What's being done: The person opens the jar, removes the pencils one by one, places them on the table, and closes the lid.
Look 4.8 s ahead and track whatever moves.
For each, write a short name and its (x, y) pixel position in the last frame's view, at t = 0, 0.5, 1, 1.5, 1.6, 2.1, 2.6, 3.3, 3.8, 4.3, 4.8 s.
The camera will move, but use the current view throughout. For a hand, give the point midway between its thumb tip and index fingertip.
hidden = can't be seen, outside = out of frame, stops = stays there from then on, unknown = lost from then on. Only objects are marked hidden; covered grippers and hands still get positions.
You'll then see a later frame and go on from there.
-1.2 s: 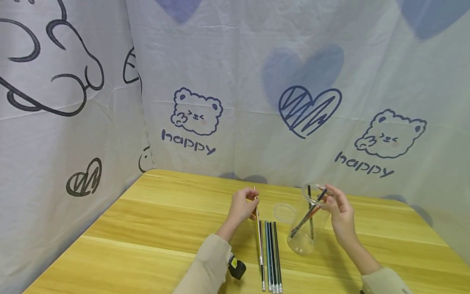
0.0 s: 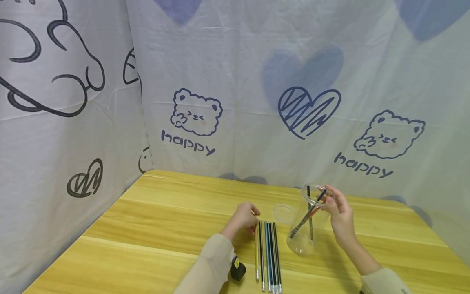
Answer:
left hand: (256, 215) (258, 218) (258, 218) (259, 225) (260, 225) (259, 221) (257, 215) (269, 203) (279, 194) (286, 191) (291, 186)

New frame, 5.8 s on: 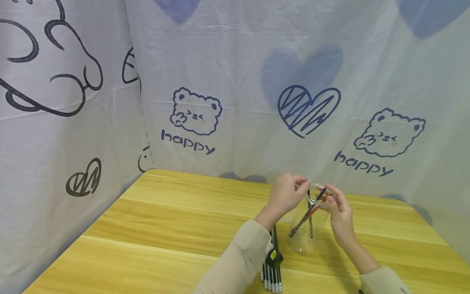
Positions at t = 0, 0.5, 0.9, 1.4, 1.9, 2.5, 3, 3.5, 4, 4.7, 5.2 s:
dark navy pencil: (308, 212) (308, 212) (308, 212) (308, 212) (308, 212) (308, 212) (308, 212) (308, 212) (308, 212) (308, 212) (314, 222)
left hand: (304, 180) (305, 181) (306, 183) (315, 189) (313, 190) (314, 194) (323, 194) (325, 192) (326, 198) (321, 202) (322, 188)
right hand: (320, 188) (320, 188) (320, 188) (320, 188) (320, 187) (320, 188) (320, 187) (320, 189) (316, 195) stops

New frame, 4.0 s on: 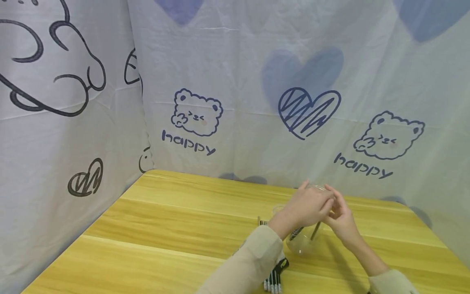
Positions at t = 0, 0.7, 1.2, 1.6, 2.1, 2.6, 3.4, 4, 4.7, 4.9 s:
dark navy pencil: (296, 234) (296, 234) (314, 223) (312, 216) (317, 209) (316, 204) (313, 200) (312, 190) (299, 174) (293, 169)
left hand: (326, 199) (321, 203) (322, 189) (324, 189) (318, 184) (316, 178) (311, 173) (305, 164) (283, 148) (277, 146)

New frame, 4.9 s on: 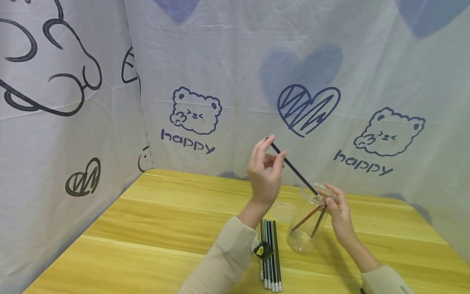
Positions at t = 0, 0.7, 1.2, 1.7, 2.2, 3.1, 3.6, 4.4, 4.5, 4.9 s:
dark navy pencil: (293, 168) (280, 185) (270, 199) (264, 212) (262, 225) (256, 241) (257, 246) (260, 249) stops
left hand: (276, 144) (268, 150) (265, 162) (262, 176) (260, 189) (255, 207) (256, 213) (259, 217) stops

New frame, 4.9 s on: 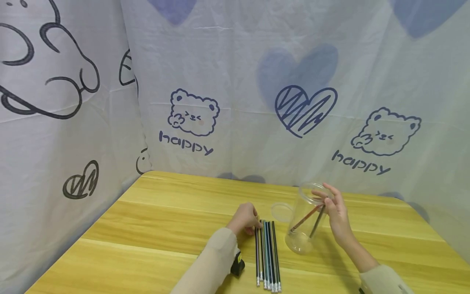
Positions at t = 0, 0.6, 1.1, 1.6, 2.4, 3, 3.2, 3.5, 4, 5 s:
dark navy pencil: (257, 251) (258, 277) stops
red pencil: (306, 217) (306, 217) (306, 217) (306, 217) (306, 217) (306, 217) (306, 217) (296, 231) (304, 225) (309, 206)
left hand: (257, 220) (260, 205) (270, 196) (287, 183) (312, 188) (319, 201) (320, 201) (319, 201) (317, 199) (308, 180)

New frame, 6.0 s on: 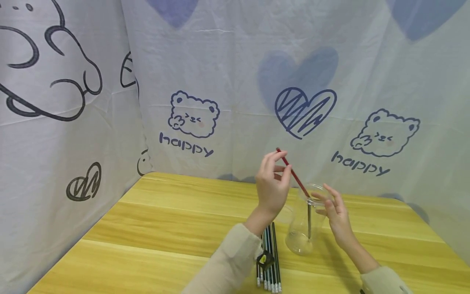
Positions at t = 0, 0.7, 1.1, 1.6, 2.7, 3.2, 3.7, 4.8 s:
red pencil: (295, 177) (278, 167) (269, 168) (262, 183) (255, 231) (254, 239) (253, 244) (253, 250)
left hand: (284, 158) (260, 149) (249, 149) (250, 158) (253, 197) (252, 205) (251, 212) (252, 219)

